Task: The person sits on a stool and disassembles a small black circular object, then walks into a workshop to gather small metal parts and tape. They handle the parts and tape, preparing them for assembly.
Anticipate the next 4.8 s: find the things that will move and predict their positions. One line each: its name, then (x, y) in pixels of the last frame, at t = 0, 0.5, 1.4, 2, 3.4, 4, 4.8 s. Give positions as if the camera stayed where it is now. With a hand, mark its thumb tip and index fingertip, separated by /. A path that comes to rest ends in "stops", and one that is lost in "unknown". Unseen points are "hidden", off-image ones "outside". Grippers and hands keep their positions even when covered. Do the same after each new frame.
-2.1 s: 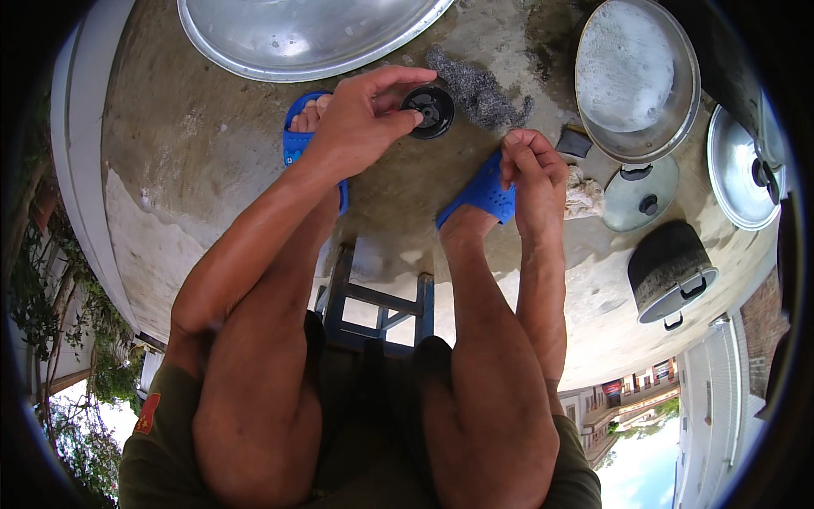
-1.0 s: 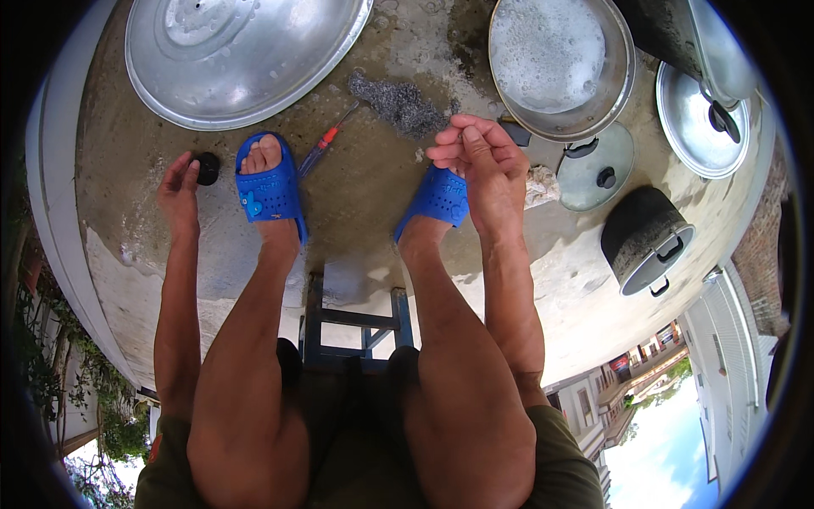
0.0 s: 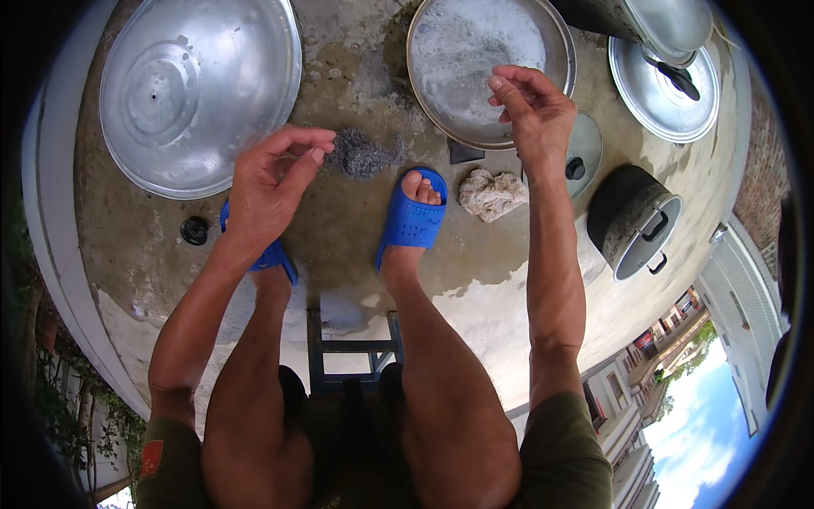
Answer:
small metal screw with washer: hidden (425, 151) (330, 141) hidden hidden hidden hidden
left hand: (319, 154)/(331, 137) (406, 166)/(414, 146) (319, 139)/(329, 139) (196, 141)/(203, 141) (712, 312)/(706, 311) (610, 412)/(609, 408) (557, 420)/(556, 418)
right hand: (492, 82)/(492, 74) (430, 160)/(439, 143) (468, 127)/(474, 108) (521, 244)/(515, 222) (487, 482)/(485, 480) (464, 476)/(454, 472) (474, 458)/(473, 455)

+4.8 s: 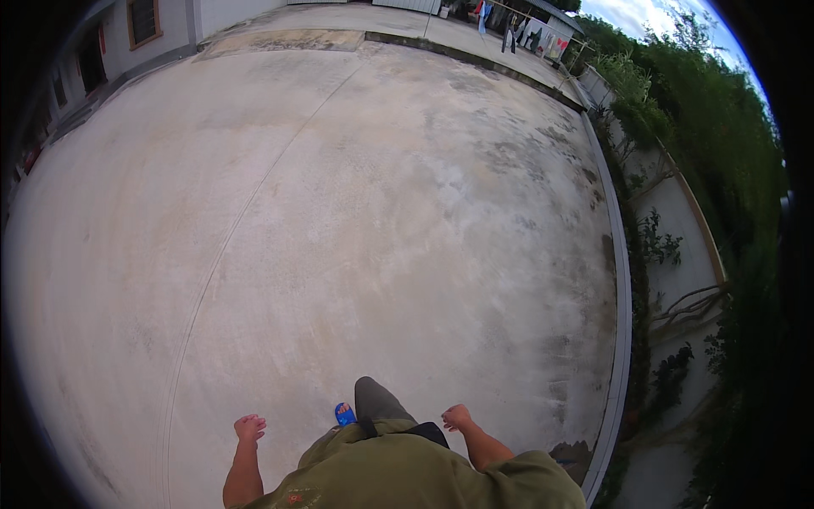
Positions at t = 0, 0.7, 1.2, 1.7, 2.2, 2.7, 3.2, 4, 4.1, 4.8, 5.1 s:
small metal screw with washer: hidden hidden hidden hidden hidden (324, 19) (326, 13) (321, 7) (320, 7) (329, 3) (331, 3)
left hand: (256, 419)/(257, 417) (242, 310)/(243, 310) (252, 156)/(252, 158) (262, 145)/(261, 147) (279, 103)/(276, 105) (323, 18)/(324, 18) (325, 13)/(326, 13) (319, 7)/(320, 6) (319, 7)/(320, 7) (329, 3)/(329, 3) (330, 3)/(330, 3)
right hand: (440, 416)/(440, 418) (366, 217)/(367, 221) (374, 213)/(373, 216) (361, 133)/(361, 136) (355, 97)/(355, 100) (365, 88)/(365, 89) (359, 52)/(359, 54) (348, 32)/(349, 34) (346, 31)/(346, 32) (349, 35)/(349, 36) (353, 26)/(353, 28)

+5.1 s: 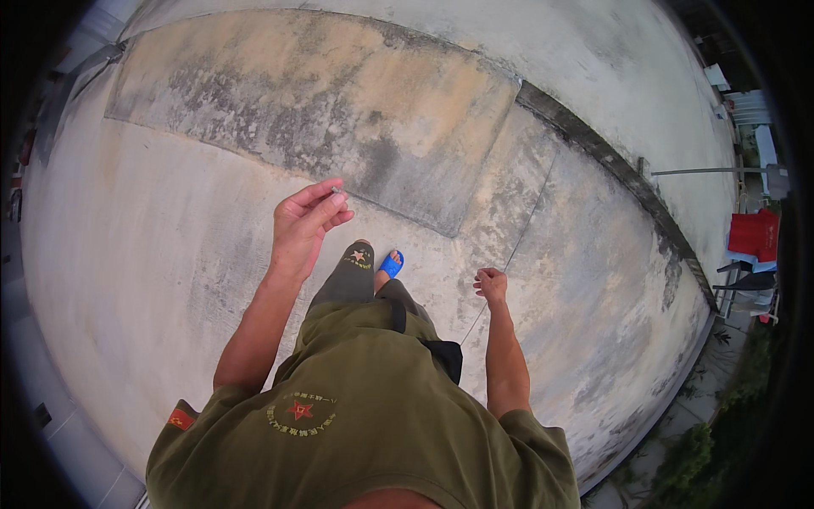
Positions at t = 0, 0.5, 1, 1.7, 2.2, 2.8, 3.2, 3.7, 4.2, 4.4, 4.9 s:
small metal screw with washer: (341, 192) (386, 17) outside hidden hidden hidden hidden hidden hidden hidden hidden
left hand: (335, 198)/(339, 181) (382, 16)/(384, 19) outside unknown
right hand: (478, 274)/(476, 274) (504, 166)/(504, 171) (518, 127)/(517, 133) outside outside unknown

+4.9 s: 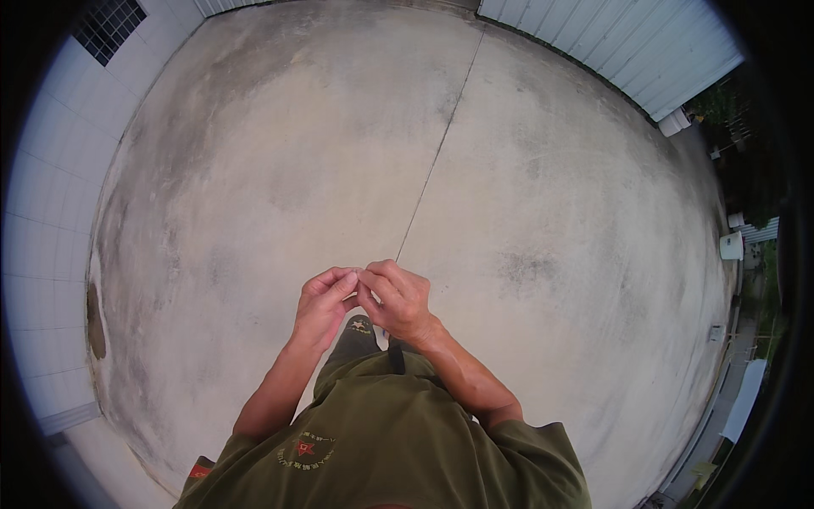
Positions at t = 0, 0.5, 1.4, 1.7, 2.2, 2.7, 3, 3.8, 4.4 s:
small metal screw with washer: (359, 274) (379, 67) outside outside outside outside outside outside outside
left hand: (349, 276)/(359, 275) (372, 71)/(377, 73) outside outside outside outside outside outside outside
right hand: (364, 282)/(364, 277) (382, 70)/(383, 61) outside outside outside outside outside outside outside

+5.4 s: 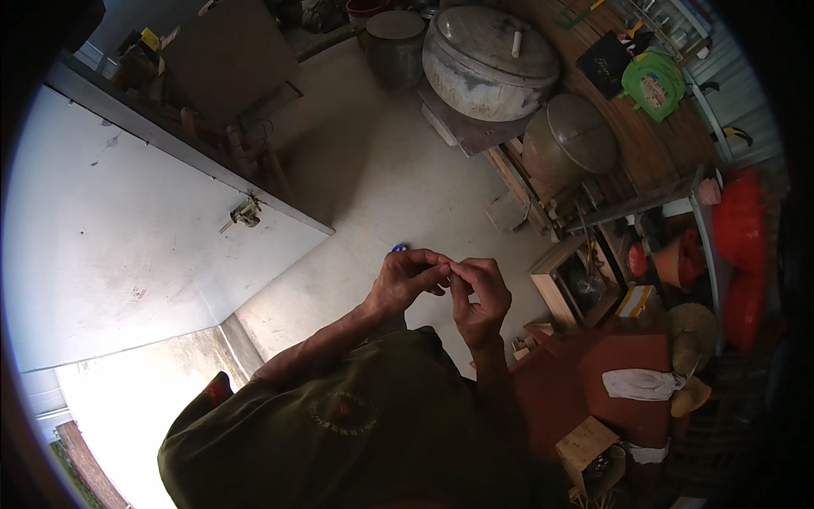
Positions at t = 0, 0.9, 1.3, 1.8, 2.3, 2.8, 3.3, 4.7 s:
small metal screw with washer: (450, 266) (369, 44) (331, 9) outside outside outside outside outside
left hand: (445, 268)/(451, 268) (365, 50)/(369, 52) (329, 14)/(331, 13) outside outside outside outside outside
right hand: (454, 271)/(455, 263) (371, 40)/(370, 34) (335, 7)/(335, 3) outside outside outside outside outside

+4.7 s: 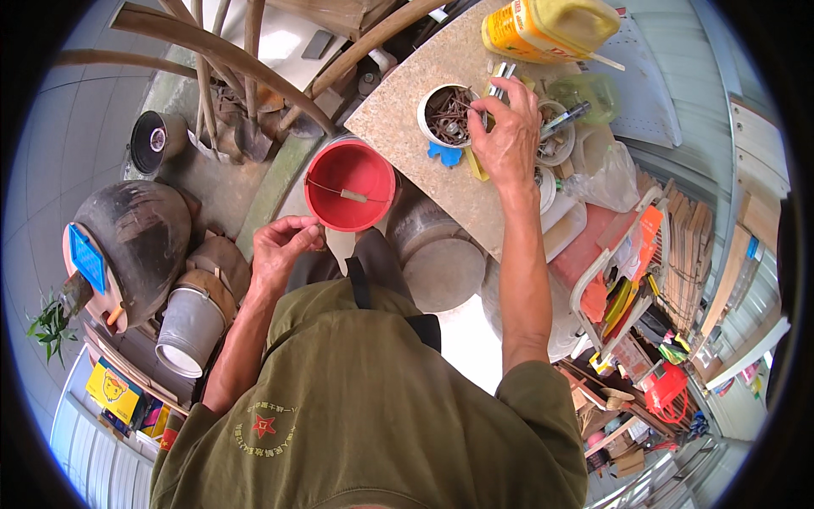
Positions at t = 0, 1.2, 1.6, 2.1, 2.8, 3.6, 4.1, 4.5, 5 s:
small metal screw with washer: (318, 227) (314, 224) (319, 224) (330, 229) (345, 233) stops
left hand: (313, 227)/(317, 221) (317, 220)/(320, 214) (313, 224)/(315, 216) (324, 229)/(326, 222) (341, 233)/(342, 227) stops
right hand: (472, 111)/(478, 109) (458, 136)/(451, 121) (539, 190)/(544, 176) (578, 168)/(579, 162) (549, 210)/(544, 190) (550, 223)/(546, 214) (522, 224)/(521, 224) (528, 228)/(521, 219) (550, 231)/(546, 211)

